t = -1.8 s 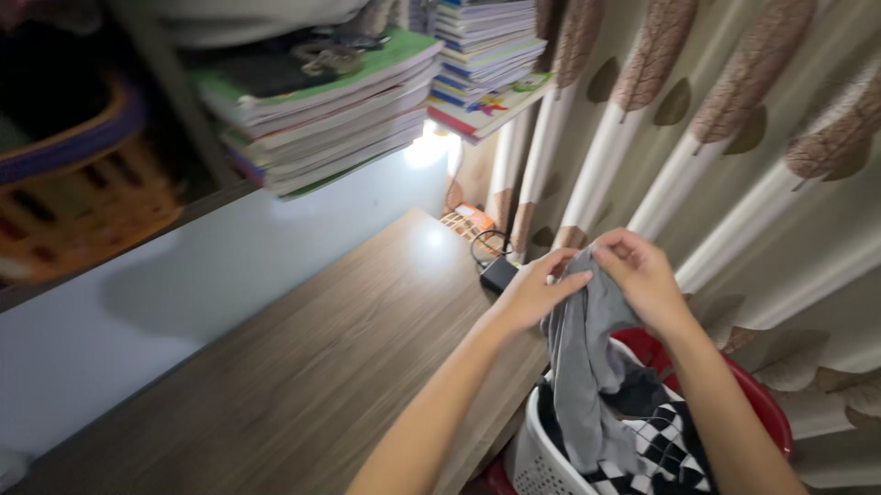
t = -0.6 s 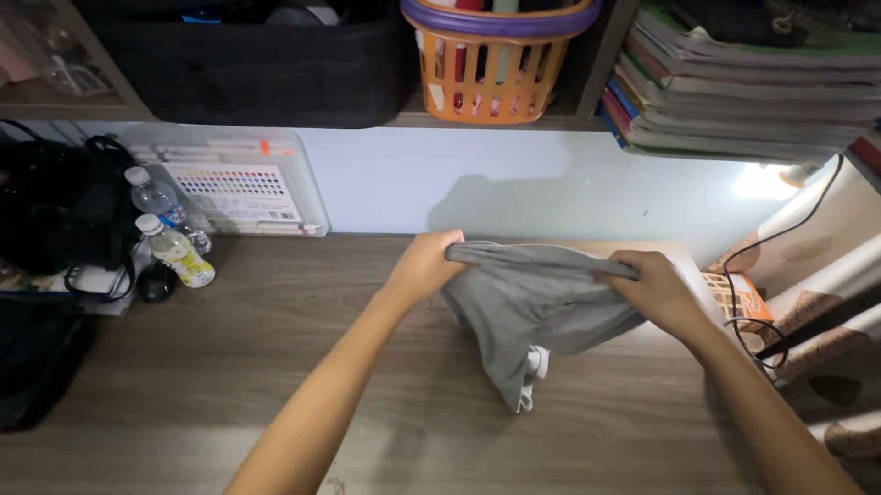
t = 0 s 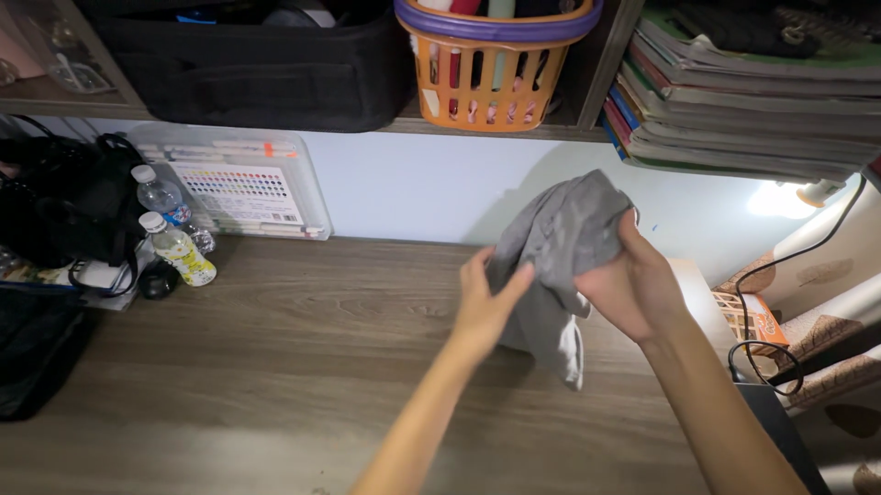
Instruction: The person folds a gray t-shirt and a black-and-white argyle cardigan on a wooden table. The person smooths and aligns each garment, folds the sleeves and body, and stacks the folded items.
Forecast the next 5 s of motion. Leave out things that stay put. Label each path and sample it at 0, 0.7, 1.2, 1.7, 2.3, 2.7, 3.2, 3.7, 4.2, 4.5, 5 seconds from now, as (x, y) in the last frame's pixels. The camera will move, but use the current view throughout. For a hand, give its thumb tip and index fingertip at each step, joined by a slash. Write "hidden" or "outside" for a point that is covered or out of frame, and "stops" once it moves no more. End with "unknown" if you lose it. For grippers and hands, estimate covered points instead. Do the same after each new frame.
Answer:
gray t-shirt: (555, 264) (510, 334) (489, 333) (529, 303) (501, 309) (502, 314) (504, 319) (504, 363) (491, 401) (490, 400) (487, 390)
left hand: (531, 267)/(492, 253) (473, 251)/(482, 261) (476, 223)/(510, 249) (491, 305)/(489, 279) (392, 263)/(387, 267) (359, 277)/(376, 271) (389, 260)/(399, 258) (388, 237)/(387, 243) (447, 357)/(431, 328) (443, 362)/(421, 332) (435, 351)/(420, 325)
right hand: (620, 205)/(567, 192) (578, 271)/(560, 277) (525, 278)/(503, 252) (594, 243)/(577, 211) (629, 264)/(625, 265) (649, 283)/(629, 265) (665, 291)/(663, 307) (658, 255)/(654, 265) (533, 360)/(541, 333) (531, 357)/(539, 328) (532, 355)/(539, 325)

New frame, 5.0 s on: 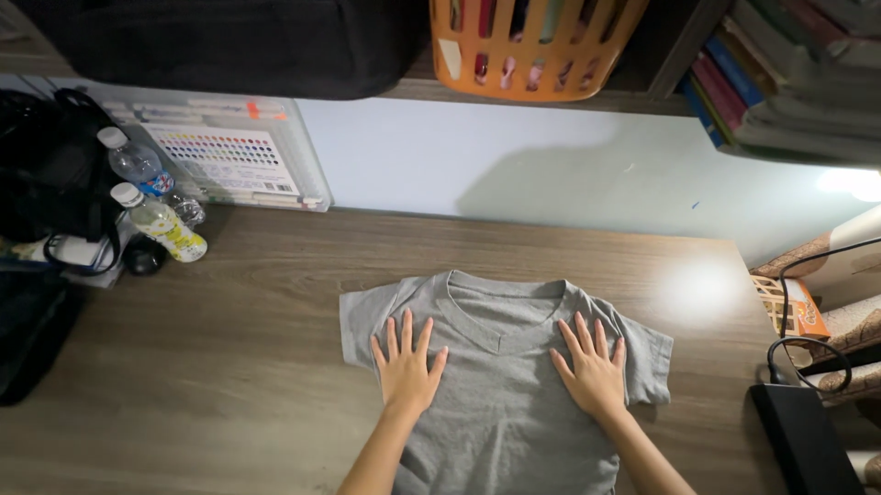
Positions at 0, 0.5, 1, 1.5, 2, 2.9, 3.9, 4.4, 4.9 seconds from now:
gray t-shirt: (502, 393) (499, 387) (500, 387) (503, 381) (506, 388) (515, 396) (512, 375) (512, 353) (503, 386)
left hand: (445, 351)/(430, 320) (392, 321)/(379, 301) (373, 316)/(352, 312) (386, 300)/(361, 293) (392, 289)/(376, 277) (475, 278)/(467, 283) (456, 287)/(432, 285) (449, 258)/(446, 249) (395, 306)/(408, 307)
right hand: (552, 355)/(561, 321) (548, 343)/(557, 310) (552, 339)/(558, 309) (554, 321)/(561, 295) (554, 322)/(561, 293) (630, 345)/(639, 345) (568, 288)/(582, 290) (590, 280)/(598, 261) (631, 345)/(612, 340)

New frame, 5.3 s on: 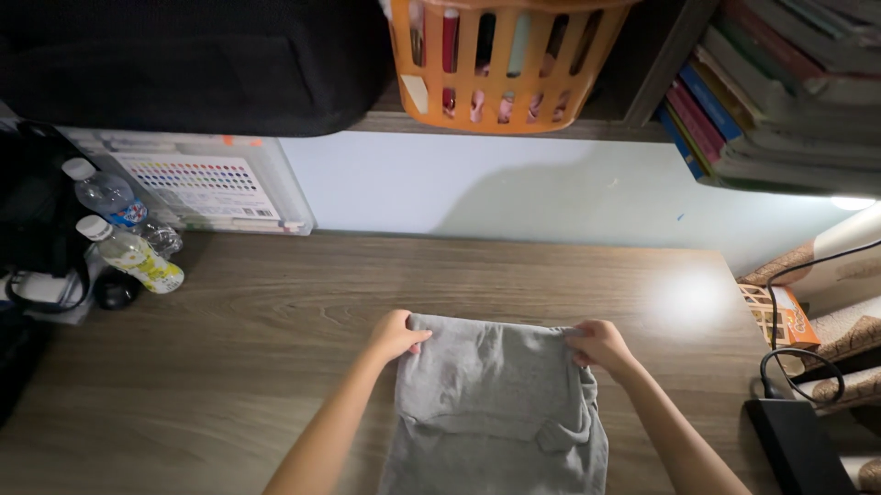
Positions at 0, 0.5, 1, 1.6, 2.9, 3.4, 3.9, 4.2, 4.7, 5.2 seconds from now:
gray t-shirt: (496, 408) (496, 376) (502, 381) (492, 378) (473, 375) (479, 378) stops
left hand: (427, 335)/(418, 326) (397, 344)/(413, 342) (442, 338)/(450, 338) (406, 352)/(376, 339) (435, 334)/(437, 348) (457, 347)/(472, 340) (480, 367)/(476, 334) (484, 378)/(463, 336) (438, 378)/(422, 342) (482, 370)/(480, 338)
right hand: (569, 340)/(571, 332) (623, 371)/(630, 364) (572, 350)/(565, 339) (568, 366)/(582, 335) (498, 365)/(503, 344) (505, 360)/(504, 333) (484, 372)/(489, 337) (490, 379)/(497, 340) (528, 383)/(542, 352) (489, 379)/(485, 344)

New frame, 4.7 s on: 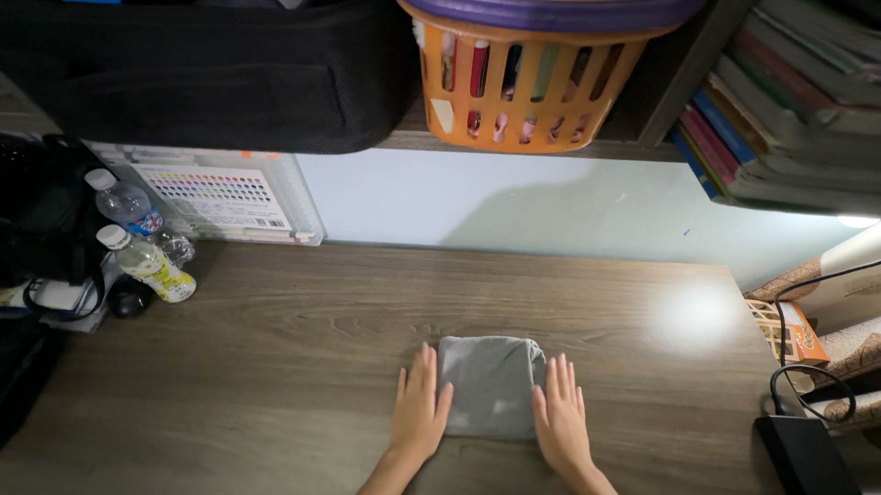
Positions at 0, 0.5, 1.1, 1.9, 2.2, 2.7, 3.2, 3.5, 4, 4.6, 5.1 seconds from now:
gray t-shirt: (489, 388) (489, 385) (487, 382) (504, 332) (495, 385) (496, 381) (497, 379) (494, 380) (501, 381) (501, 383) (495, 386)
left hand: (448, 385)/(432, 350) (491, 379)/(489, 346) (487, 374)/(460, 336) (454, 358)/(468, 339) (440, 416)/(460, 414) (488, 391)/(488, 364) (494, 393)/(491, 356) (493, 407)/(479, 360) (497, 436)/(496, 383) (531, 426)/(528, 361) (535, 433)/(525, 374)
right hand: (537, 392)/(551, 360) (498, 388)/(494, 352) (501, 375)/(504, 341) (559, 371)/(550, 335) (562, 439)/(537, 422) (480, 409)/(473, 376) (487, 384)/(501, 350) (528, 373)/(546, 346) (553, 390)/(555, 389) (560, 377)/(566, 370) (533, 378)/(535, 384)

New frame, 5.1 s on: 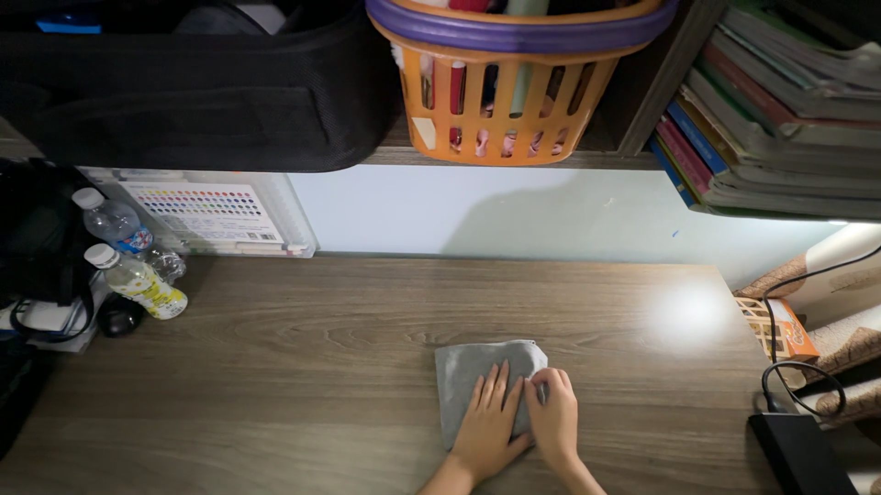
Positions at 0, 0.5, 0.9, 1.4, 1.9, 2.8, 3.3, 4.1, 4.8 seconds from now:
gray t-shirt: (491, 392) (488, 393) (488, 393) (492, 392) (494, 395) (492, 395) (492, 394) (499, 364) (496, 358)
left hand: (533, 437)/(521, 378) (536, 437)/(520, 382) (534, 439)/(521, 379) (538, 436)/(516, 376) (508, 414)/(498, 374) (509, 413)/(509, 374) (474, 443)/(488, 413) (503, 408)/(497, 370) (495, 410)/(499, 374)
right hand: (530, 383)/(532, 388) (521, 385)/(529, 377) (529, 381)/(528, 389) (558, 382)/(565, 368) (511, 395)/(513, 365) (510, 401)/(504, 370) (520, 398)/(539, 365) (537, 378)/(549, 372) (544, 369)/(547, 366)

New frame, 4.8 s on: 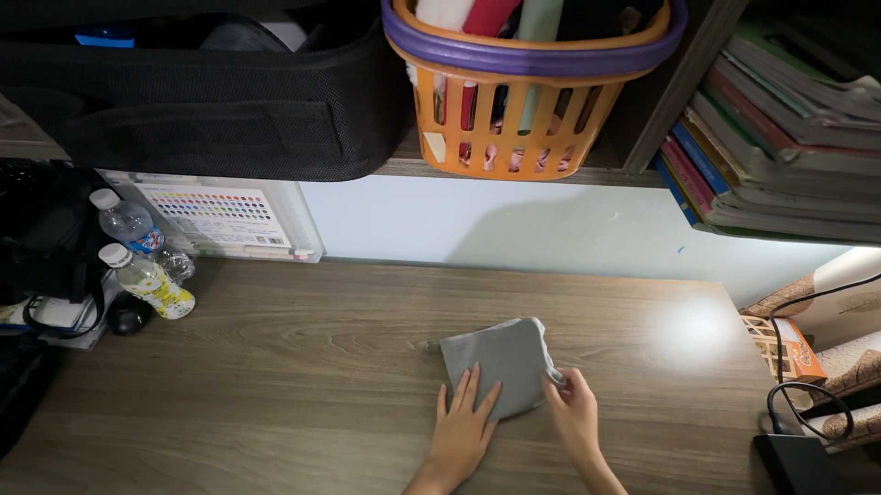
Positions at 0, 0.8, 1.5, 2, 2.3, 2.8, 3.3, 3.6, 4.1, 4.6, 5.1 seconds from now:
gray t-shirt: (498, 368) (495, 359) (493, 372) (494, 372) (494, 374) (495, 382) (511, 389) (515, 384) (520, 378) (568, 416) (579, 349)
left hand: (496, 420)/(500, 384) (483, 404)/(491, 368) (491, 409)/(488, 377) (498, 376)/(488, 344) (502, 382)/(477, 341) (475, 382)/(457, 347) (509, 373)/(509, 343) (509, 391)/(511, 361) (474, 394)/(460, 355) (458, 386)/(450, 354) (453, 387)/(449, 355)
right hand: (546, 381)/(549, 378) (535, 365)/(540, 362) (526, 367)/(546, 340) (499, 367)/(497, 332) (495, 363)/(506, 325) (510, 369)/(538, 347) (517, 372)/(530, 347) (512, 384)/(516, 354) (519, 368)/(541, 338) (525, 433)/(550, 446) (586, 399)/(583, 394)

